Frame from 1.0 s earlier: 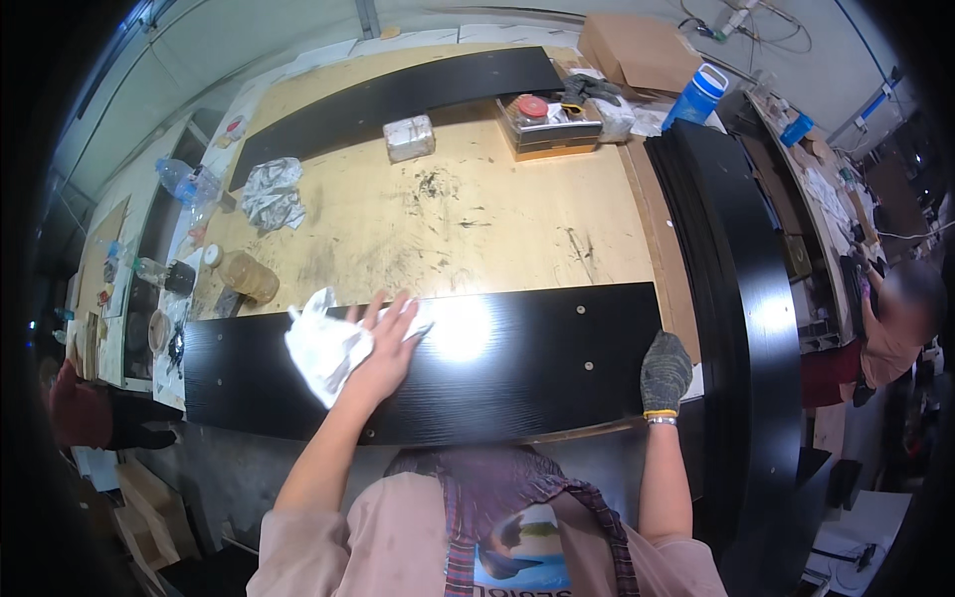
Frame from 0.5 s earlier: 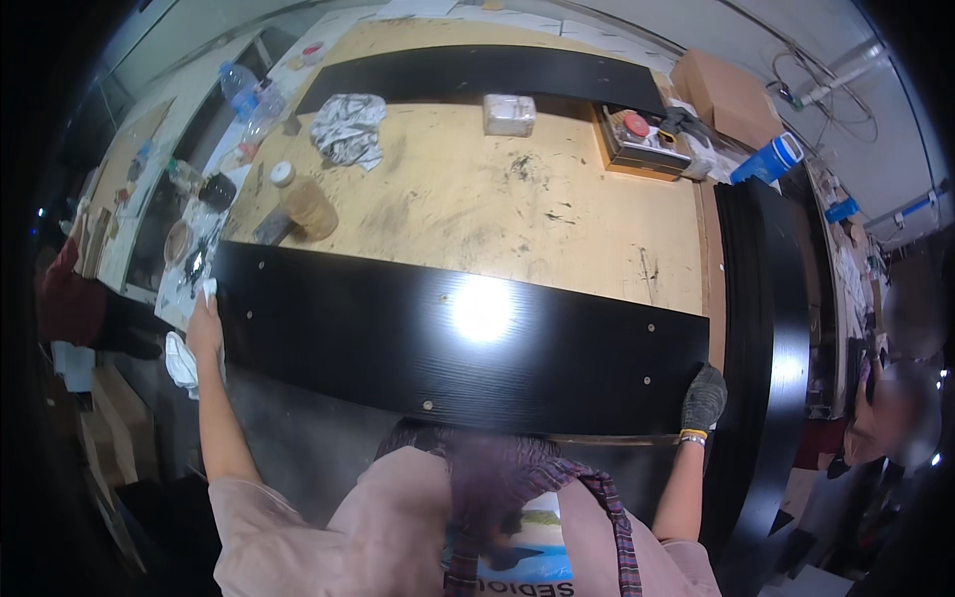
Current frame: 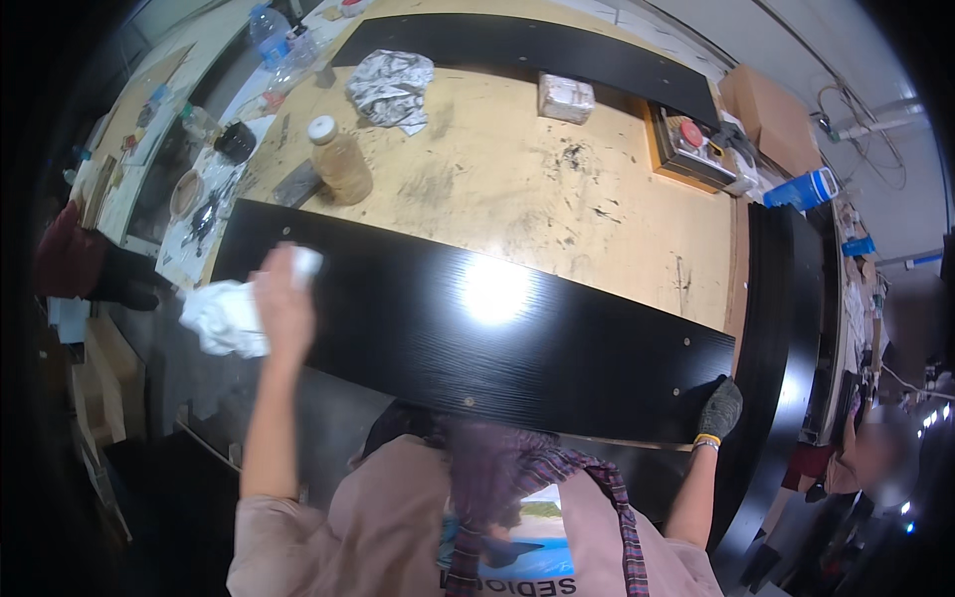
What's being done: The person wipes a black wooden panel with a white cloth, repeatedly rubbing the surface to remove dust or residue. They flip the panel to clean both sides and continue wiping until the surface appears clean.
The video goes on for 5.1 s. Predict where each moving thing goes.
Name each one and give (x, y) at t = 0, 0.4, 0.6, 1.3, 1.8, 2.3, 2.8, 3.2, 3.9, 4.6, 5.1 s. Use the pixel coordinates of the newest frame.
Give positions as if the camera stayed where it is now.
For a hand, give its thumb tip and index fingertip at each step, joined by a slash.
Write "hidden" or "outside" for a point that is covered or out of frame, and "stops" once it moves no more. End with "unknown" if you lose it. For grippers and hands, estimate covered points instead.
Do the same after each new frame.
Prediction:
white wiping cloth: (236, 310) (212, 328) (223, 318) (416, 298) (223, 344) (193, 351) (216, 345) (237, 276) (640, 388) (578, 318) (520, 320)
left hand: (303, 279)/(290, 247) (251, 301)/(247, 290) (198, 258)/(191, 251) (506, 340)/(541, 322) (214, 300)/(215, 299) (214, 336)/(211, 323) (179, 279)/(177, 271) (307, 235)/(305, 210) (639, 462)/(645, 460) (555, 291)/(558, 267) (451, 318)/(467, 291)
right hand: (721, 388)/(727, 378) (724, 386)/(730, 378) (723, 388)/(732, 378) (726, 379)/(728, 380) (727, 390)/(734, 381) (727, 385)/(735, 376) (726, 384)/(730, 380) (720, 384)/(718, 387) (704, 376)/(705, 381) (550, 415)/(556, 384) (490, 354)/(537, 310)

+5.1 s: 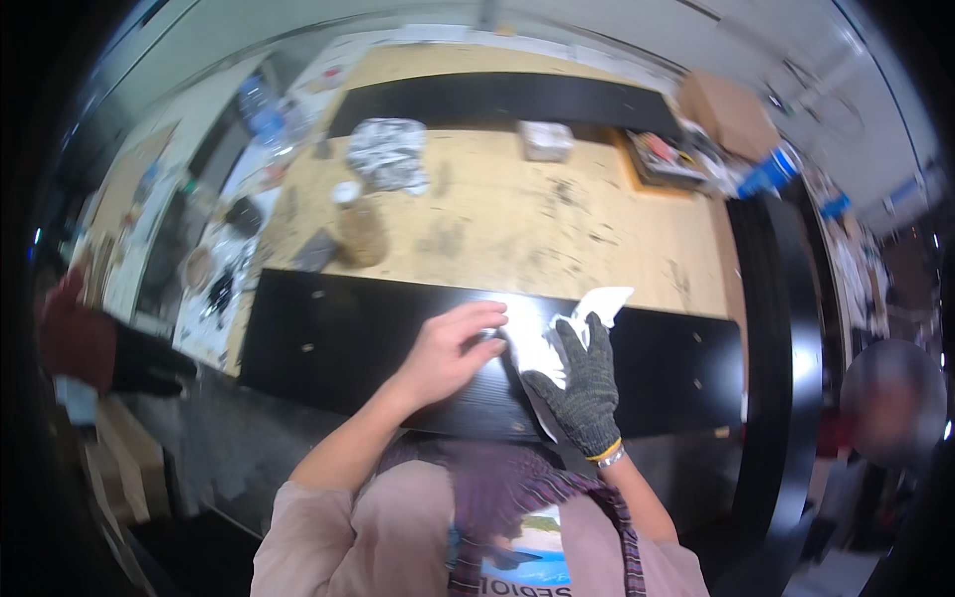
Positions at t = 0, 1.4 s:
white wiping cloth: (552, 340) (470, 335)
left hand: (493, 347)/(504, 321) (235, 345)/(227, 328)
right hand: (531, 376)/(566, 328) (464, 359)/(478, 323)

